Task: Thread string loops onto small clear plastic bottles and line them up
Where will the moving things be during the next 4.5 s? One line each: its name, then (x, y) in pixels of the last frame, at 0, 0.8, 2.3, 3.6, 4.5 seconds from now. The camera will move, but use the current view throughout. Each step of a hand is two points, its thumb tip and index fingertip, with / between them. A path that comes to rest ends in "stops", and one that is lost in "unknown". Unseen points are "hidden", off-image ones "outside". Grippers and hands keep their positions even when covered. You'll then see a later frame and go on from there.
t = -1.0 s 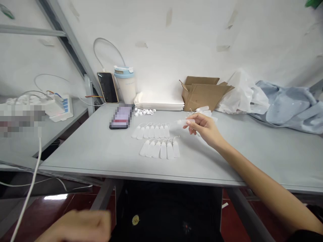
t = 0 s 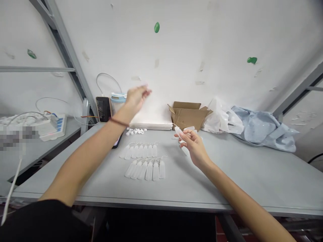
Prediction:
small clear plastic bottle: (179, 132) (167, 143) (169, 146) stops
right hand: (181, 133)/(183, 135) (170, 144)/(172, 142) (171, 140)/(175, 144) (173, 145)/(169, 144) (174, 143)/(170, 143)

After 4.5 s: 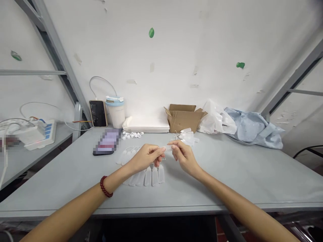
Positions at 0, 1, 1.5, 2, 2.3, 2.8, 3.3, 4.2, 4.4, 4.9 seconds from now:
small clear plastic bottle: (169, 148) (184, 138) hidden hidden hidden hidden hidden hidden hidden hidden
small clear plastic bottle: hidden (152, 155) (152, 155) (152, 155) (152, 155) (151, 156) (160, 141) (157, 147) (157, 146) (160, 143)
left hand: (166, 149)/(163, 160) (150, 135)/(150, 139) (134, 131)/(134, 135) (140, 136)/(143, 135) (138, 137)/(141, 135) (137, 139)/(139, 141) (153, 137)/(153, 138) (157, 140)/(157, 140) stops
right hand: (172, 146)/(167, 146) (181, 135)/(182, 136) unknown

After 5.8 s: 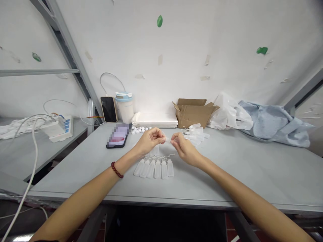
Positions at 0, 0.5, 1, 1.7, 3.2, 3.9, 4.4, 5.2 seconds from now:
left hand: (168, 139)/(160, 137) (169, 139)/(169, 143) (170, 141)/(169, 141) (171, 141)/(168, 145) (171, 138)/(166, 150) (172, 140)/(167, 149) (173, 139)/(164, 152) (172, 140)/(165, 151)
right hand: (171, 142)/(172, 142) (172, 137)/(175, 140) (174, 135)/(178, 139) (174, 137)/(174, 143) (173, 141)/(171, 142) (173, 136)/(177, 148) (170, 142)/(173, 150) (169, 144)/(173, 152)

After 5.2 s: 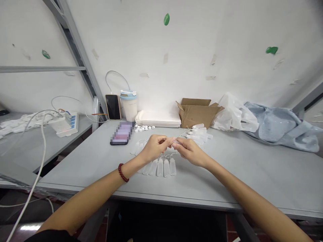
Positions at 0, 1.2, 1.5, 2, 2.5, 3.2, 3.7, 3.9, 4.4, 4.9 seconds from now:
small clear plastic bottle: (174, 143) (191, 135) (191, 134) (185, 138) (181, 143) hidden hidden hidden hidden hidden
small clear plastic bottle: (173, 167) (173, 167) (173, 167) (173, 167) (173, 166) (176, 141) (172, 144) stops
small white bottle cap: hidden hidden hidden hidden (160, 135) (167, 140) (170, 138) stops
right hand: (172, 143)/(176, 151) (189, 135)/(190, 135) (190, 133)/(191, 132) (186, 140)/(185, 137) (175, 159)/(185, 163) (176, 143)/(183, 148) (171, 146)/(173, 151) (172, 144)/(172, 151) (172, 146)/(173, 139) (173, 143)/(173, 145)

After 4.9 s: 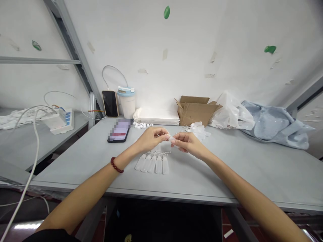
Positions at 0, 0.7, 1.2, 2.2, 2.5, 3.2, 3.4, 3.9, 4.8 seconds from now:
left hand: (170, 136)/(170, 139) (170, 136)/(167, 144) (170, 135)/(167, 142) (170, 137)/(168, 140) (171, 137)/(169, 140) (170, 136)/(167, 140) (172, 136)/(169, 139) (172, 138)/(169, 146) (176, 142)/(173, 148)
right hand: (172, 141)/(171, 143) (173, 139)/(172, 146) (173, 139)/(172, 146) (173, 138)/(173, 146) (173, 137)/(173, 145) (171, 139)/(173, 144) (175, 134)/(174, 143) (175, 135)/(181, 144) (176, 135)/(179, 147)

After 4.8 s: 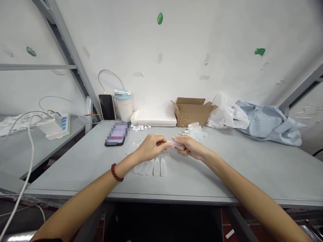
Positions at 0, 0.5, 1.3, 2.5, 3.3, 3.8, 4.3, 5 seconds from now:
small clear plastic bottle: (164, 167) (164, 167) (164, 167) (164, 167) (163, 167) (166, 153) (169, 146) (168, 144)
small white bottle cap: (168, 142) (168, 143) (168, 139) hidden (175, 139) hidden hidden hidden
small white bottle cap: hidden hidden hidden hidden (159, 134) (162, 137) (167, 140) (165, 143)
left hand: (173, 144)/(170, 150) (170, 144)/(168, 147) (163, 138)/(160, 142) (144, 130)/(147, 130) (161, 136)/(161, 135) (163, 137)/(163, 137) (169, 141)/(166, 140) (168, 140)/(166, 140)
right hand: (172, 137)/(176, 148) (171, 138)/(175, 148) (171, 136)/(175, 144) (177, 141)/(178, 143) (164, 163)/(176, 172) (166, 156)/(176, 163) (169, 147)/(176, 150) (168, 146)/(175, 148)

